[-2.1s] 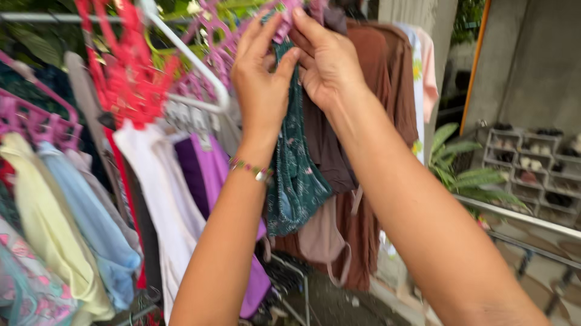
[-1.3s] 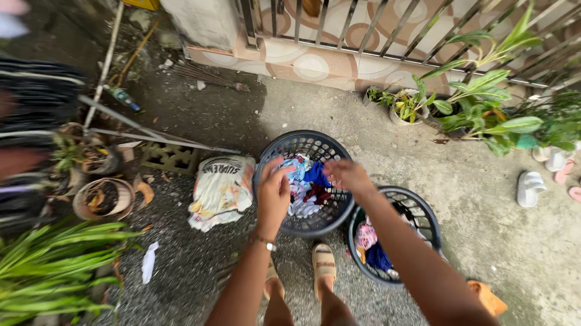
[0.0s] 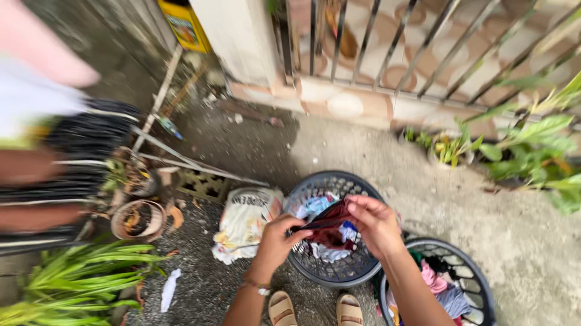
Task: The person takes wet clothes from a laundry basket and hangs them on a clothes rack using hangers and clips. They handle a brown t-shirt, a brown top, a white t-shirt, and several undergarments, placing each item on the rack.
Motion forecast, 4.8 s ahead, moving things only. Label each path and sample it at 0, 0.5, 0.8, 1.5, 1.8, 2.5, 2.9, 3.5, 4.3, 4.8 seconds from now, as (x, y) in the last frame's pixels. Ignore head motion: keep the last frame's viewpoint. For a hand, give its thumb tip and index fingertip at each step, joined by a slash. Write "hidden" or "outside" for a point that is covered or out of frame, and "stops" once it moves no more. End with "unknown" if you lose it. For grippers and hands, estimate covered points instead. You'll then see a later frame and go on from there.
dark red underwear with black waistband: (329, 224) outside hidden outside outside outside hidden hidden hidden hidden
left hand: (310, 232)/(303, 225) outside/(113, 284) unknown
right hand: (354, 206)/(350, 199) (340, 252)/(326, 249) (248, 255)/(232, 249) outside/(283, 304) (284, 234)/(280, 229) unknown

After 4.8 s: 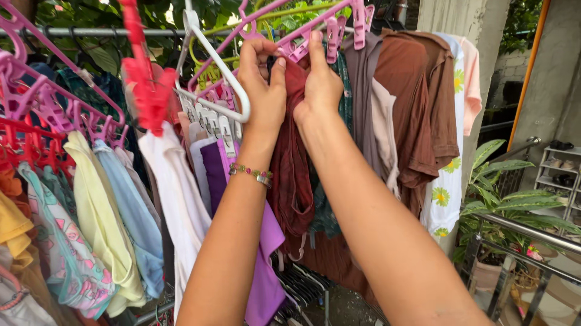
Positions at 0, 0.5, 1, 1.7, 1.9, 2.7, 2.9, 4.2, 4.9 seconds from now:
dark red underwear with black waistband: (292, 158) (289, 156) (284, 282) stops
pink clip hanger: (295, 32) (289, 52) hidden hidden hidden hidden hidden hidden hidden
left hand: (284, 58)/(274, 47) (277, 63)/(257, 47) (401, 264)/(418, 262) outside outside outside outside outside outside
right hand: (316, 37)/(305, 44) (302, 54)/(295, 54) (452, 267)/(426, 246) outside outside outside outside outside outside

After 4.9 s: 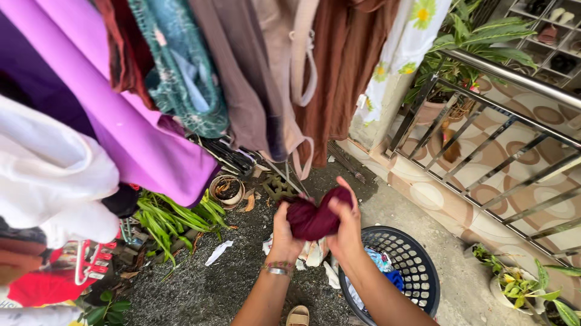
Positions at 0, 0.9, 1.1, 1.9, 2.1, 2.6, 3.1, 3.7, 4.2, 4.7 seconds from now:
magenta camisole: (317, 216) (291, 209) (300, 209) (360, 217) (370, 217) (426, 226) (473, 244) (497, 221) (471, 263) (486, 202)
left hand: (287, 199)/(301, 199) (304, 235)/(303, 231) (309, 234)/(307, 228) (373, 188)/(388, 192) (393, 175)/(403, 173) (472, 168)/(481, 160) (439, 155)/(448, 164) (436, 149)/(444, 104) (451, 211)/(464, 210) (421, 267)/(409, 184)
right hand: (331, 205)/(335, 188) (270, 201)/(275, 196) (282, 190)/(286, 193) (388, 214)/(389, 192) (393, 226)/(397, 220) (437, 187)/(435, 167) outside outside outside/(499, 216) outside/(546, 207)

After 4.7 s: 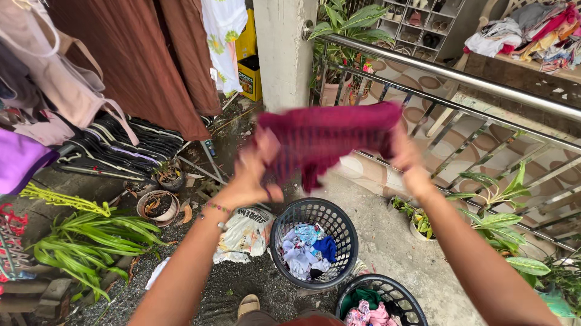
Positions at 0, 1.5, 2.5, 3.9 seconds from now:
magenta camisole: (327, 140) (168, 263) (150, 246) (272, 245)
left hand: (280, 198)/(269, 138) (72, 251)/(58, 213) (76, 229)/(78, 202) (221, 198)/(236, 181)
right hand: (389, 154)/(381, 140) (152, 197)/(154, 191) (111, 183)/(119, 180) (367, 209)/(368, 207)

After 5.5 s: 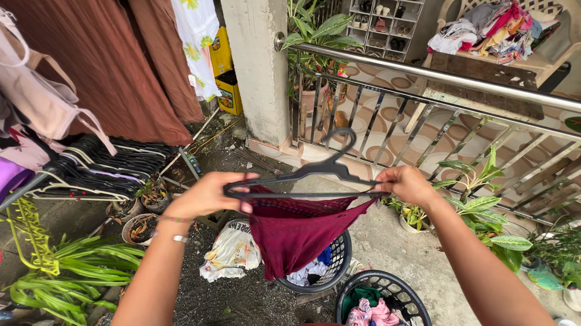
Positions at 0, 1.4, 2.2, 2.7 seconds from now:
magenta camisole: (295, 232) (321, 159) (356, 156) (319, 149)
black plastic hanger: (313, 179) outside outside outside
left hand: (248, 206)/(256, 177) (254, 143)/(259, 143) (315, 170)/(313, 158) (254, 164)/(257, 161)
right hand: (379, 190)/(379, 185) outside/(465, 10) (497, 17)/(490, 30) (488, 68)/(483, 81)

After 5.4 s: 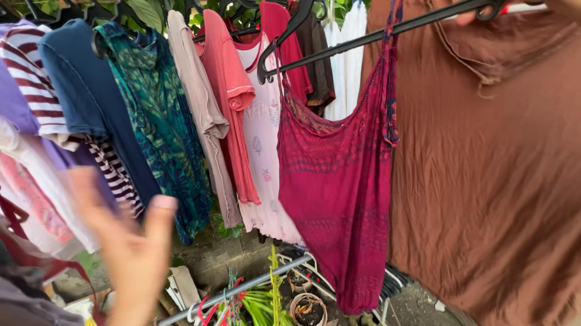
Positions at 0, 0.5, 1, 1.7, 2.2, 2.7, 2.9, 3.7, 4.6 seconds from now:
magenta camisole: hidden (324, 180) (290, 143) (226, 122) (238, 141) (288, 198) (288, 198) hidden hidden
black plastic hanger: hidden hidden outside (236, 6) (224, 35) hidden hidden hidden hidden
coral pink t-shirt: (229, 104) (229, 104) (229, 104) (177, 85) (170, 90) (275, 197) hidden hidden hidden
left hand: (164, 200)/(85, 173) (302, 224)/(282, 205) (258, 118)/(261, 106) (198, 149)/(167, 114) (220, 143)/(206, 130) (318, 243)/(308, 232) outside outside outside

